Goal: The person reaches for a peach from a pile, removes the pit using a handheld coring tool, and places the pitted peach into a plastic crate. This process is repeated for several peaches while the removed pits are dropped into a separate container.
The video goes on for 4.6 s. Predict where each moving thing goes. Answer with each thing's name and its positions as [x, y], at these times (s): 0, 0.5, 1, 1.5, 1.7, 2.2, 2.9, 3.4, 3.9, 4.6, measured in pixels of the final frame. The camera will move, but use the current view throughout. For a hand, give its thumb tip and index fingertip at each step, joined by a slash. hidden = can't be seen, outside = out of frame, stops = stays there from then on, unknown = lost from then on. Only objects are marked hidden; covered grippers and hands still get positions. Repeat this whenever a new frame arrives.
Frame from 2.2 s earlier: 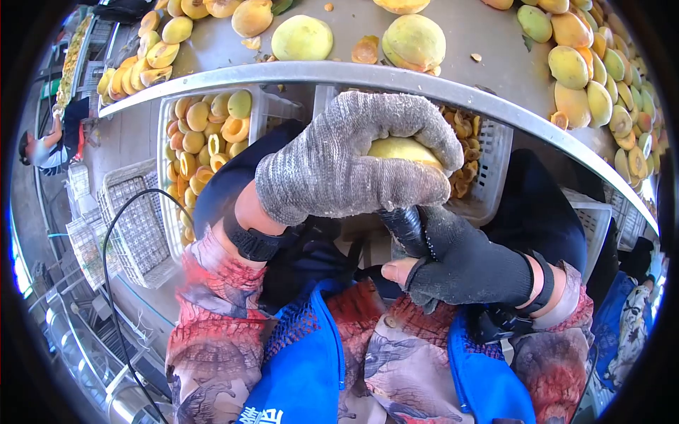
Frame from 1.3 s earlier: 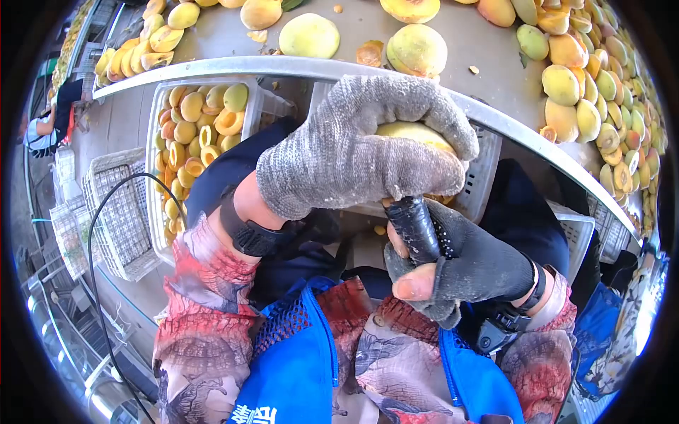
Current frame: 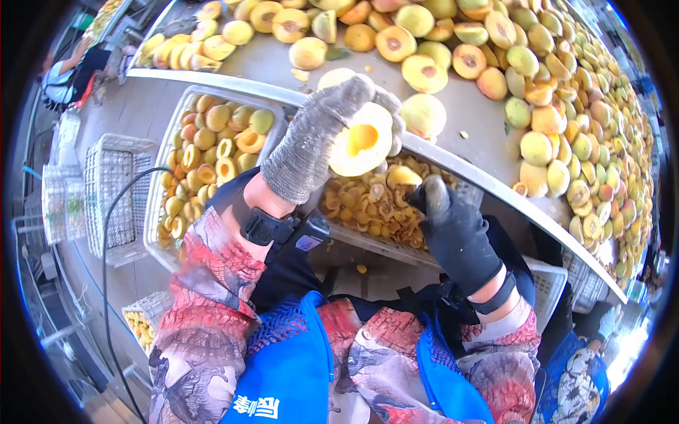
black-handled coring tool: [418, 197] [405, 204] [382, 201] [394, 191] [388, 194] [390, 187] [404, 200] [402, 173] [426, 158] [422, 152]
yellow-green peach half: [335, 78] [335, 78] [335, 78] [335, 78] [335, 78] [335, 78] [335, 78] [351, 83] [369, 92] [410, 119]
left hand: [362, 82]/[397, 111] [182, 232]/[183, 231] [220, 280]/[214, 267] [223, 273]/[221, 267] [219, 276]/[220, 270] [222, 268]/[219, 266] [177, 236]/[168, 222] [361, 99]/[351, 66] [330, 38]/[390, 63] [391, 91]/[411, 83]
right hand: [430, 212]/[423, 185] [408, 223]/[404, 196] [391, 218]/[385, 192] [398, 211]/[397, 184] [385, 211]/[388, 187] [391, 207]/[389, 182] [411, 218]/[417, 198] [398, 198]/[408, 161] [408, 185]/[431, 145] [414, 177]/[425, 139]

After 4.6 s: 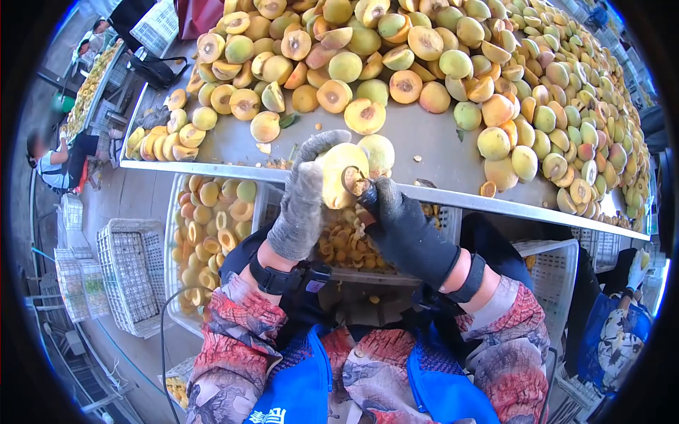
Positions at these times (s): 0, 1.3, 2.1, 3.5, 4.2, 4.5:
black-handled coring tool: [367, 195] [352, 196] [341, 207] [348, 205] [347, 207] [336, 206]
yellow-green peach half: [342, 175] [329, 176] [320, 185] [314, 171] hidden hidden
left hand: [313, 163]/[338, 141] [309, 168]/[329, 137] [313, 183]/[317, 148] [335, 185]/[312, 145] [170, 116]/[152, 108] [178, 116]/[163, 103]
right hand: [367, 217]/[365, 184] [356, 223]/[353, 200] [339, 235]/[330, 192] [333, 225]/[333, 192] [335, 231]/[336, 199] [324, 228]/[329, 197]

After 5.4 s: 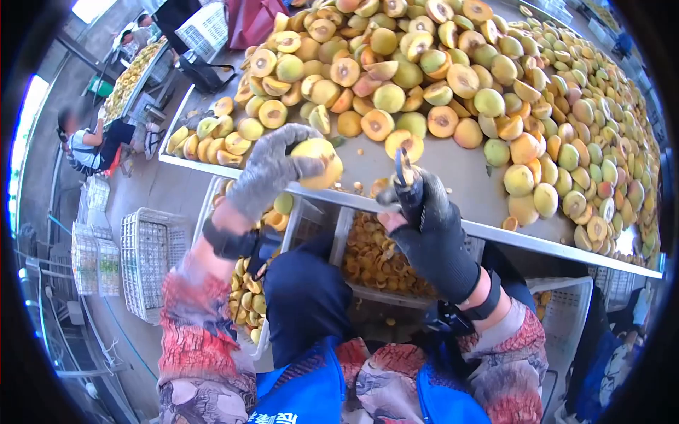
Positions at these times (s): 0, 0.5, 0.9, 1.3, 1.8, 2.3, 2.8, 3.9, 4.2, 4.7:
black-handled coring tool: [408, 193] [419, 194] [416, 203] [392, 216] [386, 230] [384, 249] [384, 265] [411, 246] [397, 252] [389, 252]
orange-fleshed peach half: [317, 163] [387, 210] [383, 203] [370, 199] [371, 211] [382, 220] [386, 242] [244, 230] hidden hidden
left hand: [322, 169]/[319, 143] [382, 185]/[394, 180] [404, 200]/[391, 177] [348, 171]/[376, 163] [362, 199]/[376, 180] [373, 207]/[395, 200] [398, 232]/[406, 228] [250, 224]/[238, 208] [206, 292]/[210, 290] [258, 338]/[249, 323]
right hand: [385, 217]/[403, 187] [408, 213]/[423, 180] [407, 216]/[416, 189] [386, 240]/[395, 216] [381, 254]/[383, 228] [377, 276]/[378, 235] [374, 293]/[378, 252] [412, 250]/[413, 244] [405, 259]/[400, 244] [396, 261]/[387, 246]

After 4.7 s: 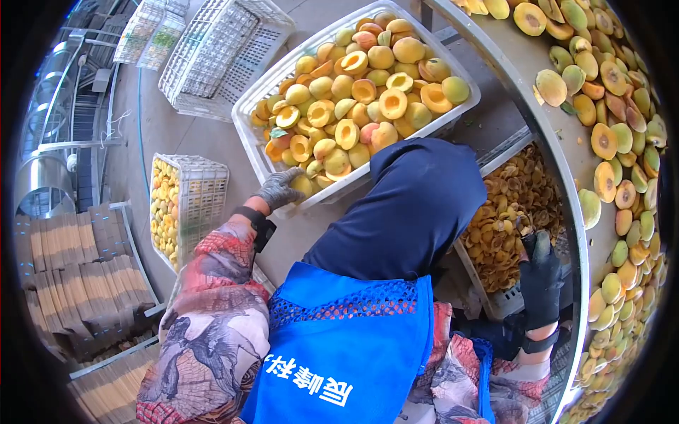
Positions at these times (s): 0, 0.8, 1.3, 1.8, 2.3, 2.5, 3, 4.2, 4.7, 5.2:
black-handled coring tool: [529, 243] [528, 241] [551, 248] [559, 255] [594, 253] [594, 252] [572, 243] [555, 252] [543, 251] [533, 250]
yellow-orange peach half: [551, 87] [551, 87] [551, 87] [563, 92] [603, 217] [602, 231] [599, 234] [590, 239] [594, 240] [582, 246]
left hand: [301, 197]/[302, 174] [307, 195]/[309, 178] [420, 103]/[424, 74] [567, 110]/[572, 90] [627, 201]/[616, 200] [629, 208]/[617, 215] [623, 209]/[615, 220] [619, 227]/[602, 226] [613, 252]/[603, 227] [607, 244]/[592, 240]
right hand: [527, 254]/[535, 237] [522, 248]/[533, 228] [541, 262]/[558, 244] [549, 269]/[566, 255] [573, 265]/[600, 248] [575, 264]/[600, 246] [552, 264]/[582, 233] [531, 271]/[562, 245] [520, 275]/[545, 245] [510, 276]/[533, 243]

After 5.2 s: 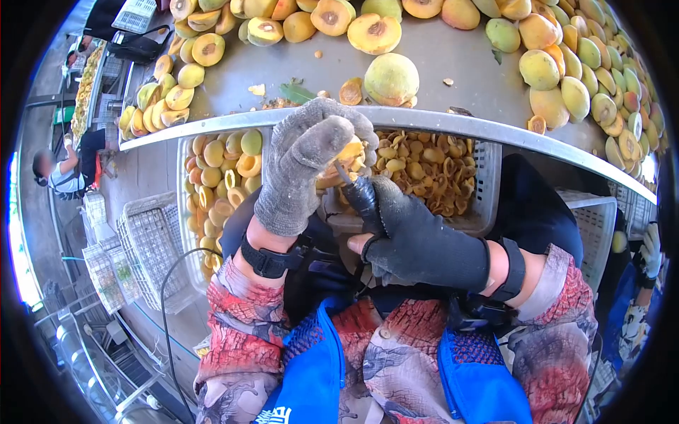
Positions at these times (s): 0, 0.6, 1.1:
black-handled coring tool: [361, 196] [361, 200] [367, 215]
yellow-orange peach half: [342, 159] [347, 160] [357, 186]
left hand: [339, 122]/[359, 127] [338, 133]/[357, 123] [370, 155]/[377, 158]
right hand: [359, 242]/[357, 190] [359, 242]/[362, 190] [361, 261]/[361, 213]

